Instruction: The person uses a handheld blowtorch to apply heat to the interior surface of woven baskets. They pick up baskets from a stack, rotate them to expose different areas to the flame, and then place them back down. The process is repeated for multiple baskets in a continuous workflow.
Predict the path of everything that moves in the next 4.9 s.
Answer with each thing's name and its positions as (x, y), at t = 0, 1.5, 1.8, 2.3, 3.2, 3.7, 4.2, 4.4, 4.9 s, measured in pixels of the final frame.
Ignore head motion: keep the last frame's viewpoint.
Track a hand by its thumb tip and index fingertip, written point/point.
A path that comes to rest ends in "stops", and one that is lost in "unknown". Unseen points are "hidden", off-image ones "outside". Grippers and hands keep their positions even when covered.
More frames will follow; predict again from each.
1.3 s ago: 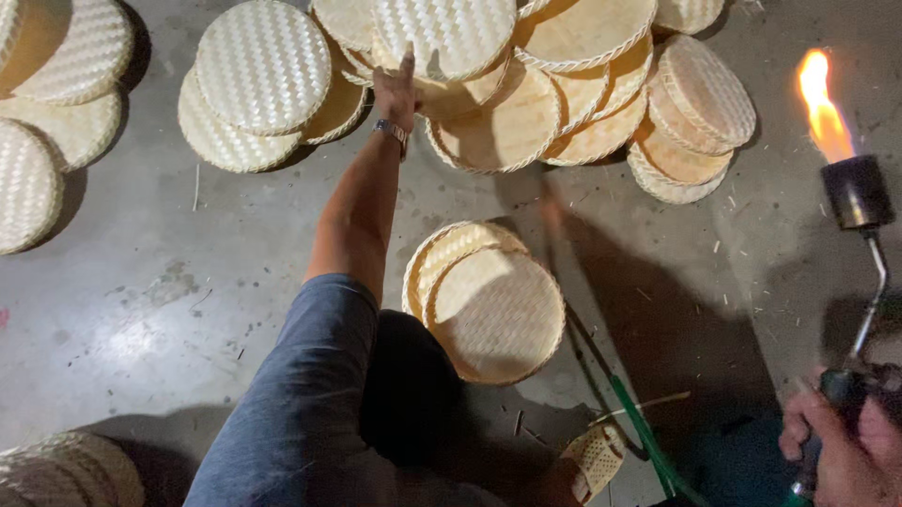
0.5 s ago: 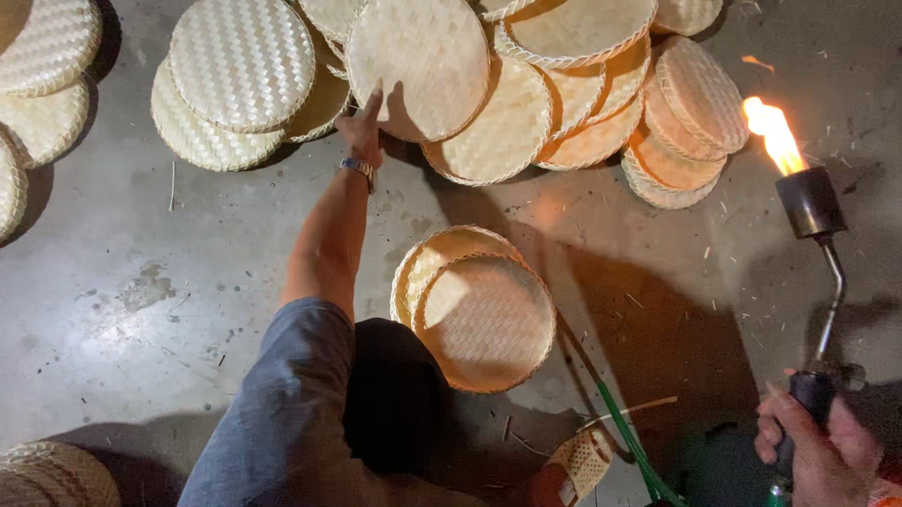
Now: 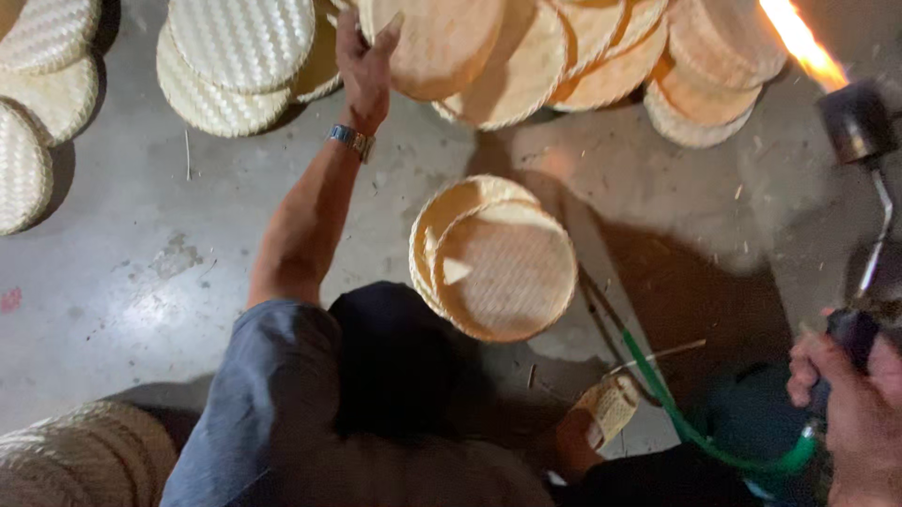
gas blowtorch: (884, 225) (859, 227) (804, 197) (775, 212) (794, 171) (820, 325) (806, 342) (805, 304) (802, 204)
round woven basket: (434, 35) (535, 295) hidden hidden hidden hidden hidden hidden hidden
round woven basket: (510, 68) (498, 96) (531, 264) (548, 360) stops
round woven basket: (242, 25) (242, 25) (242, 25) (242, 25) outside (469, 86) (529, 267) (534, 277) (534, 277)
left hand: (398, 36)/(381, 10) (435, 142)/(425, 103) (462, 270)/(463, 218) (281, 118)/(217, 102) (239, 56)/(229, 60) (380, 199)/(383, 181) (409, 280)/(414, 249) (280, 165)/(277, 160) (213, 110)/(193, 105)
right hand: (813, 342)/(828, 330) (791, 321)/(797, 316) (756, 295)/(762, 301) (741, 277)/(747, 286) (768, 248)/(767, 265) (801, 285)/(797, 304) (766, 279)/(767, 291) (759, 276)/(763, 289) (742, 267)/(752, 285)

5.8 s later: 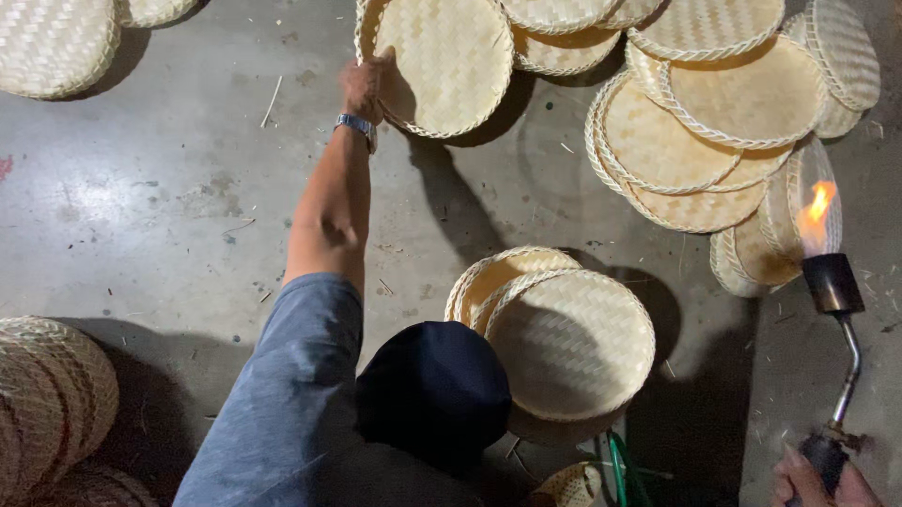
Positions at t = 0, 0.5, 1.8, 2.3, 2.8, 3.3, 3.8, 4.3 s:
gas blowtorch: (853, 359) (860, 379) outside outside outside outside outside outside
round woven basket: (441, 59) (339, 194) (567, 325) (567, 325) (567, 325) (567, 325) hidden hidden
round woven basket: (423, 68) (342, 151) (658, 336) hidden hidden hidden hidden hidden
round woven basket: (743, 92) (743, 92) (743, 92) (743, 92) (741, 145) (738, 215) (569, 397) (528, 333)
round woven basket: (705, 17) (705, 17) (705, 17) (713, 60) (722, 109) (732, 166) (592, 381) (524, 412)
left hand: (387, 47)/(382, 48) (289, 194)/(282, 177) (648, 157)/(651, 110) (674, 130)/(696, 46) unknown
right hand: (780, 451)/(786, 459) (792, 466)/(795, 473) (881, 484)/(881, 496) outside outside outside outside outside

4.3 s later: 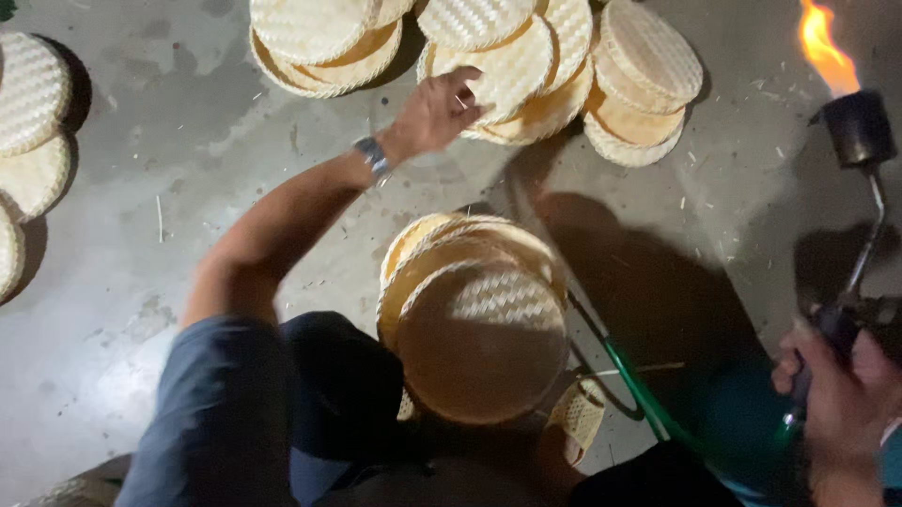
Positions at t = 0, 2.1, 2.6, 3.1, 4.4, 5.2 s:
gas blowtorch: (877, 232) (823, 263) (833, 322) (823, 276) (794, 255) (784, 264)
round woven basket: (476, 14) hidden hidden hidden (426, 137) (495, 134)
round woven basket: (493, 70) (493, 70) (493, 70) (493, 70) (482, 143) (446, 147)
round woven basket: (543, 115) (543, 115) (543, 115) (543, 115) (510, 151) (437, 153)
right hand: (799, 330)/(801, 331) (784, 378)/(776, 353) (787, 442)/(782, 413) (783, 393)/(779, 366) (755, 358)/(756, 345) (744, 356)/(748, 343)

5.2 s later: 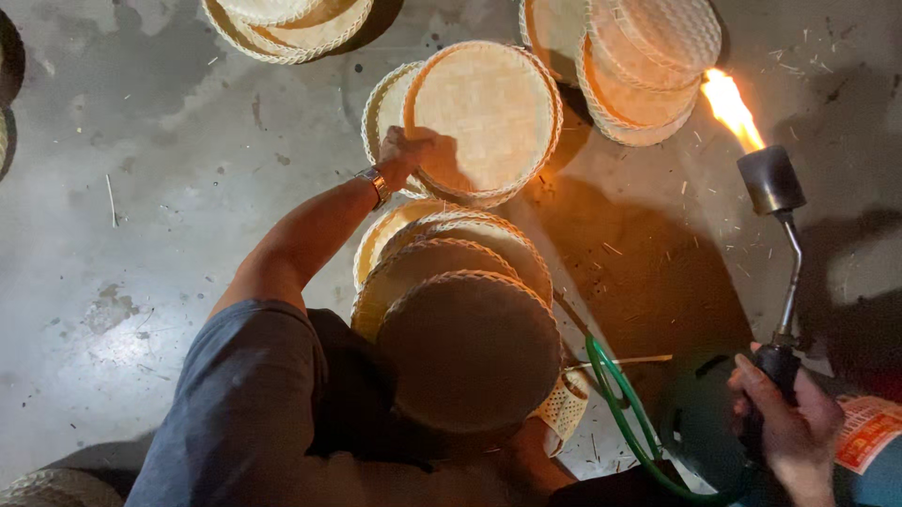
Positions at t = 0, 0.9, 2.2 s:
gas blowtorch: (795, 268) (795, 259) (771, 410)
round woven basket: (482, 120) (426, 120) hidden
left hand: (438, 142)/(423, 138) (389, 153)/(368, 147) unknown
right hand: (748, 367)/(752, 351) (744, 363)/(749, 350) (764, 358)/(759, 368)

